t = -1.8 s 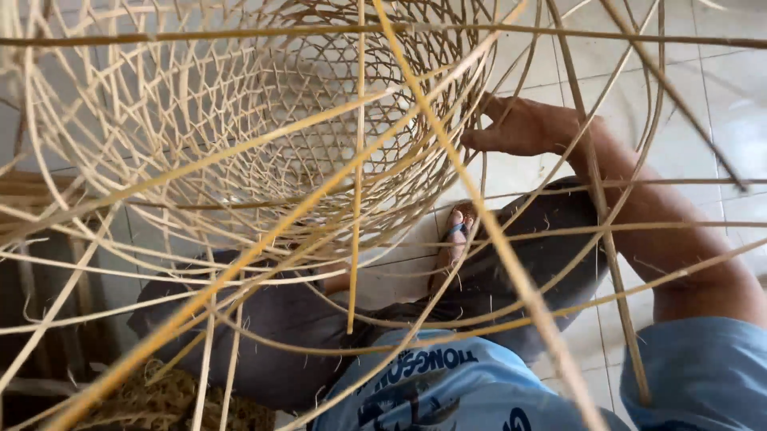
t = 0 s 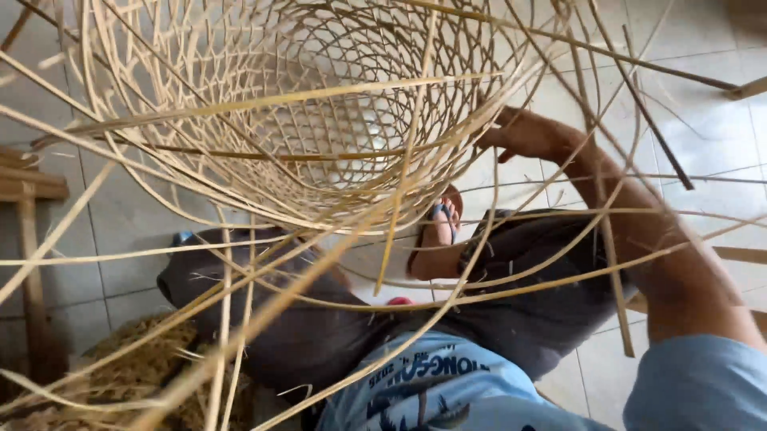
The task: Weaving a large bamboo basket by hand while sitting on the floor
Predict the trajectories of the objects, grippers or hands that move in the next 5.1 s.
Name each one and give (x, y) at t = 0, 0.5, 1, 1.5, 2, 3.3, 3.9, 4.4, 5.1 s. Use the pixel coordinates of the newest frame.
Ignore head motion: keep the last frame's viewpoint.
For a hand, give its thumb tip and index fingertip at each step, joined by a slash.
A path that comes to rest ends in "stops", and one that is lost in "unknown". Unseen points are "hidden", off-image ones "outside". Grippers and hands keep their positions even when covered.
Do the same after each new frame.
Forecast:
large open-weave bamboo basket: (306, 102) (294, 91) (314, 89) (349, 114) (371, 120) (466, 92) (391, 81) (375, 146) (344, 88)
right hand: (470, 145)/(475, 125) (461, 174)/(448, 169) (465, 181)/(462, 181) (505, 187)/(489, 184) (517, 213)/(501, 209) (512, 217)/(490, 211) (519, 182)/(514, 182) (494, 137)/(503, 141) (452, 165)/(451, 123)

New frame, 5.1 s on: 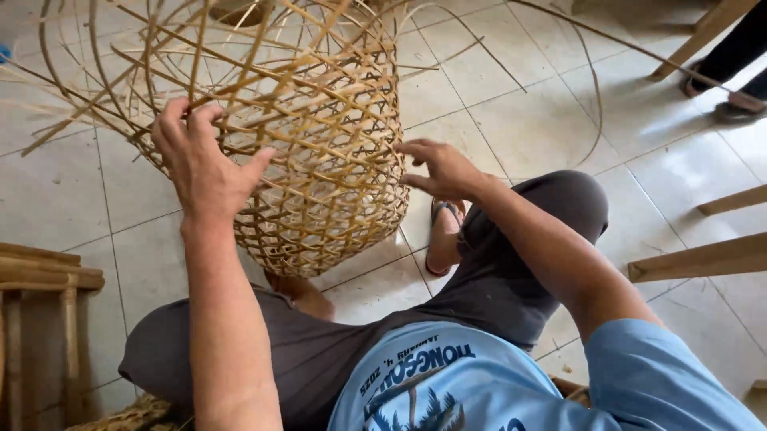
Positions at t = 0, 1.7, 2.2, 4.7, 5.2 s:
large open-weave bamboo basket: (294, 132) (298, 139) (274, 140) (290, 146) (290, 148)
left hand: (275, 147)/(223, 111) (260, 154)/(209, 122) (240, 142)/(178, 122) unknown

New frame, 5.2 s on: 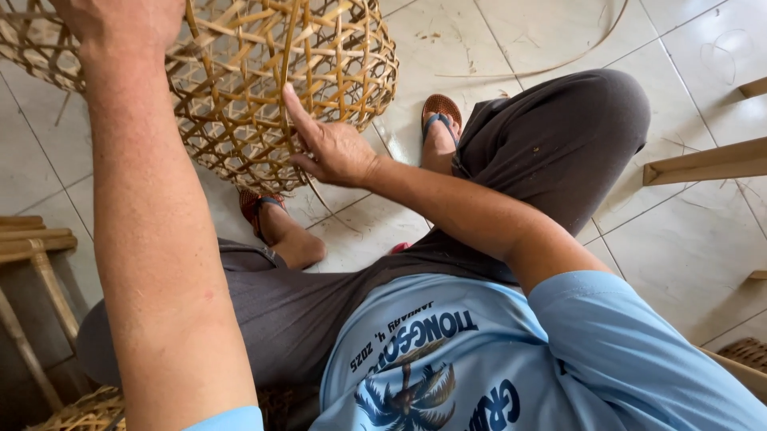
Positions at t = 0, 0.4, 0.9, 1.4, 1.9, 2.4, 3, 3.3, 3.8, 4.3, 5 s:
large open-weave bamboo basket: (246, 66) (248, 68) (232, 58) (276, 47) (251, 5) (261, 32) (262, 33) (252, 6) outside (247, 26) (231, 43)
right hand: (292, 159)/(290, 84) (306, 163)/(294, 103) (356, 114)/(341, 109) (381, 30)/outside outside (437, 4)/outside (440, 12)/outside (445, 8)/outside (433, 6)/(441, 9) (443, 10)/(438, 15) (432, 20)/(426, 6)

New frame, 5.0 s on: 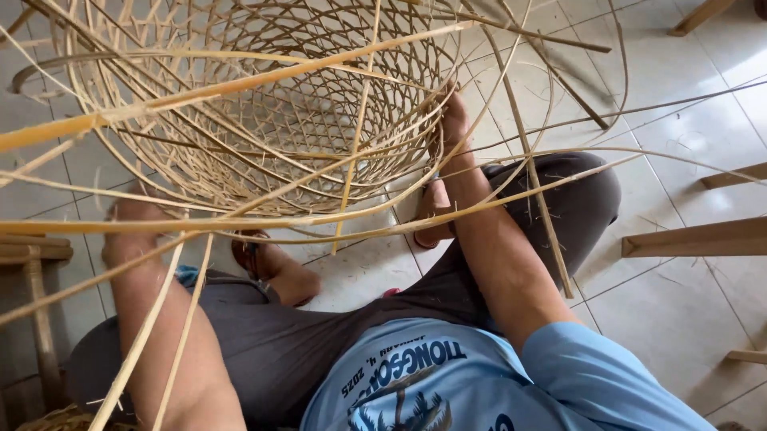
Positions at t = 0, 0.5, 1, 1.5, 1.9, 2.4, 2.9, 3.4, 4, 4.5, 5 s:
large open-weave bamboo basket: (270, 96) (291, 84) (290, 70) (289, 89) (287, 91) (270, 65) (294, 59) (289, 68) (274, 80) (276, 84) (279, 103)
left hand: (155, 166)/(165, 169) (165, 142)/(156, 110) (172, 144)/(170, 140) (179, 157)/(173, 157) (170, 156)/(166, 157) (141, 165)/(139, 166) (131, 160)/(132, 162) (157, 123)/(160, 126) (170, 130)/(176, 135) (149, 130)/(158, 122) (207, 130)/(160, 94)
right hand: (441, 97)/(438, 85) (448, 99)/(449, 71) (456, 89)/(456, 51) (458, 73)/(450, 42) (458, 70)/(447, 43) (479, 70)/(463, 41) (486, 69)/(467, 45) (493, 48)/(460, 48) (444, 82)/(439, 73) (429, 86)/(421, 59) (372, 116)/(395, 64)

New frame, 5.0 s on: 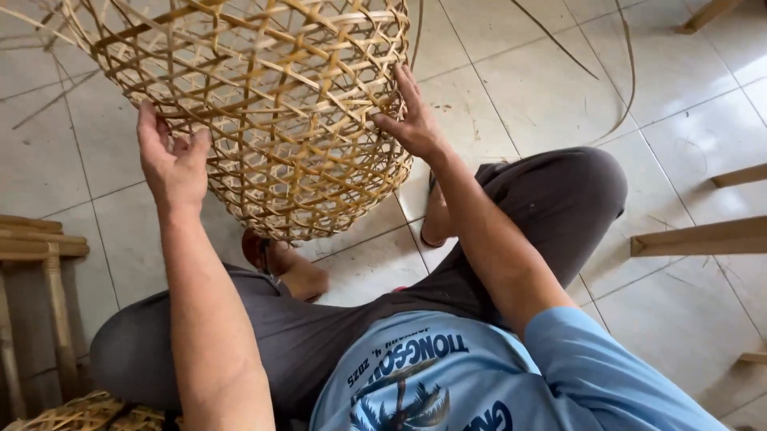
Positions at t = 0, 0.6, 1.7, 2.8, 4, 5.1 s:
large open-weave bamboo basket: (276, 108) (279, 107) (273, 106) (281, 97) (274, 100) (285, 85)
left hand: (202, 137)/(152, 102) (212, 139)/(156, 106) (238, 140)/(170, 98) (274, 140)/(259, 115) (274, 145)/(258, 109) (321, 179)/(260, 107)
right hand: (372, 118)/(394, 64) (374, 119)/(396, 66) (345, 122)/(345, 75) (327, 147)/(321, 87) (317, 148)/(306, 106) (316, 161)/(312, 103)

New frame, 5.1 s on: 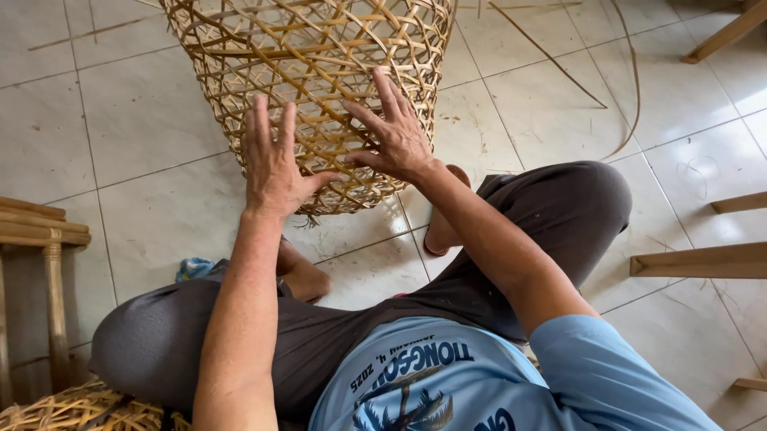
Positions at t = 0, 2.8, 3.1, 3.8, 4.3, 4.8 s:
large open-weave bamboo basket: (318, 84) (284, 126) (282, 115) (293, 124) (298, 108) (291, 102)
left hand: (344, 177)/(292, 103) (109, 129)/(82, 85) (229, 129)/(196, 96) (291, 187)/(261, 103) (330, 194)/(319, 101) (319, 196)/(307, 98)

